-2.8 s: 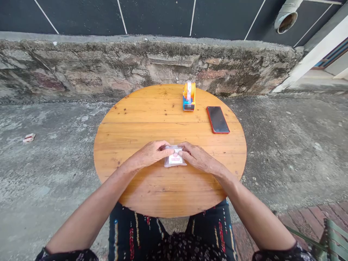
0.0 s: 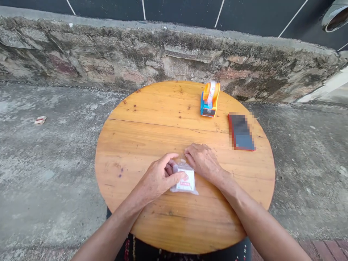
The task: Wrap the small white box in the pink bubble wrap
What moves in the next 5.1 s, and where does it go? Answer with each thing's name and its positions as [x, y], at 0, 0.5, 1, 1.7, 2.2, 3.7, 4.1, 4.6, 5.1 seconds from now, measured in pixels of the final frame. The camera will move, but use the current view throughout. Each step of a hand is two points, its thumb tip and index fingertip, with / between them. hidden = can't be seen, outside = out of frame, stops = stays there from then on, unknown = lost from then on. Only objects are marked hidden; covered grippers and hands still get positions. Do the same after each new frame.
right hand: [188, 153]/[188, 157] [189, 153]/[187, 156] [188, 153]/[189, 156] [188, 153]/[189, 157] [190, 153]/[187, 155] [193, 165]/[189, 161] [190, 161]/[190, 165] [197, 156]/[196, 160] [193, 158]/[189, 154]

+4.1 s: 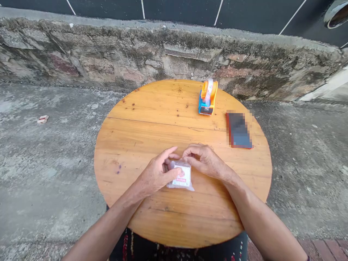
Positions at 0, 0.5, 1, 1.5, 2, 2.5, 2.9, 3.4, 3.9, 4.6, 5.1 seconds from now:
left hand: [179, 171]/[177, 148] [179, 169]/[180, 152] [179, 171]/[178, 149] [179, 171]/[178, 150] [179, 170]/[178, 151] [179, 170]/[179, 153] [179, 171]/[183, 161] [179, 170]/[183, 169] stops
right hand: [186, 158]/[185, 162] [192, 152]/[192, 157] [189, 155]/[186, 152] [186, 155]/[182, 157] [183, 157]/[185, 163] [182, 161]/[184, 167] [183, 162]/[183, 170] [182, 172]/[181, 171] [185, 180]/[181, 172] [186, 183]/[184, 163] [184, 178]/[184, 173]

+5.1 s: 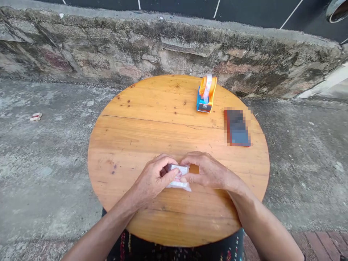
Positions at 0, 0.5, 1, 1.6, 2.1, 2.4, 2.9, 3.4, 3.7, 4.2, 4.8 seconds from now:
small white box in pink bubble wrap: [178, 177] [179, 177] [178, 176] [177, 176] [177, 176] [177, 176] [177, 176] [179, 171] [179, 170] [179, 166] [180, 166]
left hand: [177, 170]/[180, 169] [177, 170]/[180, 169] [177, 174]/[177, 162] [174, 189]/[177, 169] [174, 186]/[177, 172] [174, 186]/[177, 168] [173, 187]/[177, 154] [176, 181]/[176, 148] [175, 180]/[176, 148] [174, 175]/[172, 144] [177, 178]/[172, 142]
right hand: [181, 177]/[181, 172] [181, 177]/[180, 172] [182, 180]/[180, 168] [182, 196]/[179, 168] [180, 195]/[179, 170] [181, 194]/[179, 169] [182, 200]/[175, 167] [184, 189]/[177, 158] [183, 188]/[175, 158] [181, 180]/[175, 155] [182, 177]/[173, 155]

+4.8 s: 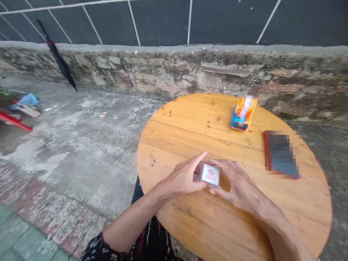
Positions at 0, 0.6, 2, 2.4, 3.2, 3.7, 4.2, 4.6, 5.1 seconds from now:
right hand: [211, 186]/[205, 163] [211, 189]/[208, 162] [211, 187]/[207, 160] [214, 191]/[215, 158] [210, 187]/[210, 161] [211, 189]/[211, 161] [210, 189]/[211, 160] [217, 192]/[217, 158] [213, 189]/[214, 158]

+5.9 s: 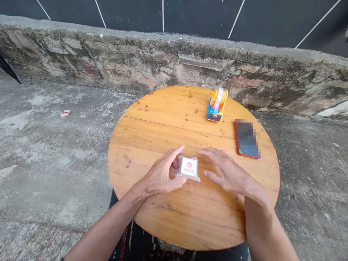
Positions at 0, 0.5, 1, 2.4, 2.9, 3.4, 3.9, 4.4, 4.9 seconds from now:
left hand: [182, 178]/[183, 146] [182, 176]/[184, 147] [169, 156]/[170, 141] [125, 227]/[121, 207] [125, 246]/[122, 225] [178, 164]/[175, 148] [188, 167]/[185, 151] [188, 167]/[185, 151] [178, 164]/[176, 150]
right hand: [206, 170]/[198, 153] [206, 174]/[195, 155] [201, 155]/[199, 150] [218, 216]/[216, 198] [218, 220]/[215, 203] [196, 208]/[198, 183] [191, 206]/[193, 179] [200, 192]/[203, 167] [215, 199]/[213, 176]

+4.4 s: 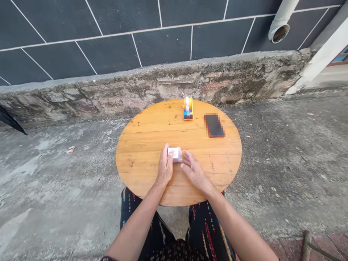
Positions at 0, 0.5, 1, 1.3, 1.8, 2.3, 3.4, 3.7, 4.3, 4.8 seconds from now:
left hand: [171, 152]/[169, 144] [164, 151]/[163, 144] [167, 153]/[165, 146] [169, 156]/[167, 148] [169, 156]/[168, 148] [156, 152]/[158, 148] [171, 165]/[169, 153] [171, 166]/[168, 155] [169, 164]/[166, 156] [170, 162]/[168, 156]
right hand: [182, 165]/[183, 150] [190, 165]/[190, 154] [179, 170]/[181, 154] [180, 173]/[181, 157] [181, 174]/[181, 158] [187, 170]/[186, 159] [183, 170]/[181, 155] [183, 174]/[181, 155] [190, 159]/[186, 156] [173, 147]/[173, 149]

